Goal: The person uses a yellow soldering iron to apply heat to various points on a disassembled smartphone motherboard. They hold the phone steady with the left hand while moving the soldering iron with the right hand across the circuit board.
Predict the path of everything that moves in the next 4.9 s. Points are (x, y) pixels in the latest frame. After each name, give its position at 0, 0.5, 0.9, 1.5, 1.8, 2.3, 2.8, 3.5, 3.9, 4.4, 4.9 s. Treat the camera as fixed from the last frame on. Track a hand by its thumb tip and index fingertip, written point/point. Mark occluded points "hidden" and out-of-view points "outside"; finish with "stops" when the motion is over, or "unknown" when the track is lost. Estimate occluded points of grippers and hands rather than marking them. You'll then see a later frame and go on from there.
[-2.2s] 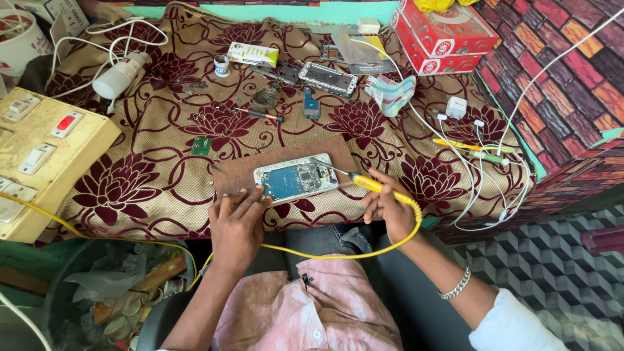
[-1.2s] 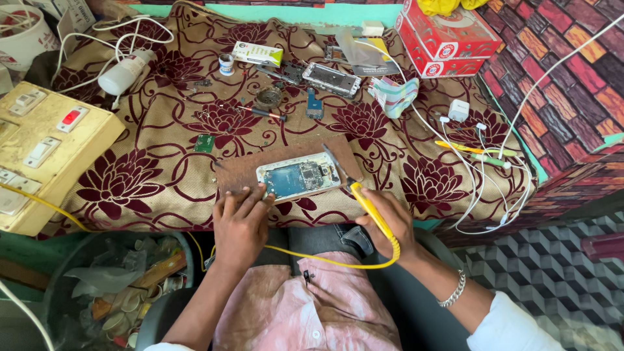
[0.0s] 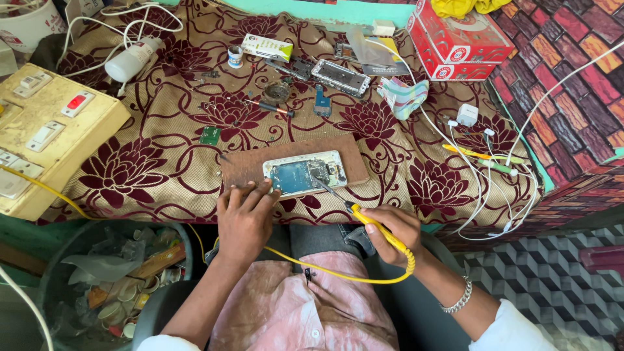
yellow soldering iron: (363, 216) (371, 207) (366, 210) (364, 208) (374, 193) (380, 190) (377, 192) (368, 197) (365, 201) (357, 203) (359, 202)
left hand: (267, 206)/(275, 190) (272, 204)/(274, 190) (274, 206)/(276, 190) (274, 205)/(276, 190) (274, 204)/(277, 189) (274, 204)/(276, 189) (274, 204)/(276, 189) (273, 205)/(276, 190) (276, 203)/(275, 188) (307, 215)/(285, 186) outside/(415, 334)
right hand: (370, 222)/(366, 209) (383, 210)/(374, 203) (377, 218)/(369, 209) (376, 214)/(370, 206) (395, 192)/(381, 190) (400, 188)/(387, 186) (395, 192)/(384, 188) (384, 200)/(376, 193) (370, 209)/(366, 196) (361, 214)/(362, 201) (361, 215)/(364, 201)

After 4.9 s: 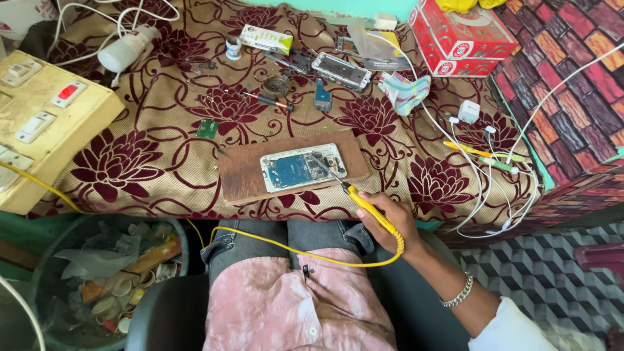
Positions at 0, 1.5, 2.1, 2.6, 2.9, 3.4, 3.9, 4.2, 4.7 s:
yellow soldering iron: (359, 198) (357, 201) (357, 203) (357, 209) (351, 210) (353, 209) (360, 198) stops
right hand: (360, 211)/(363, 197) (357, 213)/(361, 197) (356, 214)/(359, 198) (356, 226)/(359, 209) (351, 227)/(352, 212) (354, 224)/(356, 208) (364, 211)/(368, 200) stops

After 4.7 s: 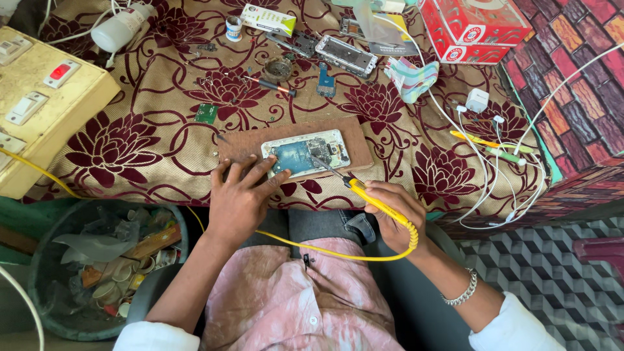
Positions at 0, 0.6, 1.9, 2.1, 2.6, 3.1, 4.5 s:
yellow soldering iron: (361, 189) (361, 183) (356, 189) (354, 193) (353, 195) (353, 191) (373, 179)
right hand: (366, 202)/(371, 190) (371, 197)/(372, 186) (373, 203)/(366, 189) (367, 208)/(365, 194) (361, 210)/(361, 197) (360, 209)/(360, 193) (392, 190)/(387, 178)

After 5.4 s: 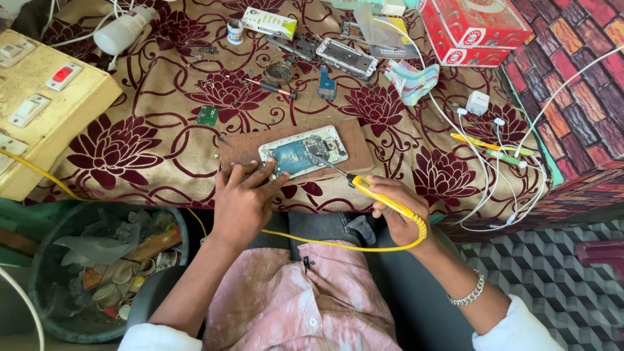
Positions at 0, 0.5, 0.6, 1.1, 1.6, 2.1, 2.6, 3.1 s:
yellow soldering iron: (364, 185) (345, 195) (344, 195) (349, 190) (350, 186) (351, 187) (351, 188) (361, 185)
right hand: (378, 202)/(374, 187) (361, 216)/(351, 197) (357, 217)/(349, 197) (361, 220)/(345, 205) (349, 217)/(346, 197) (348, 216)/(348, 190) (352, 217)/(349, 195) (361, 204)/(364, 180)

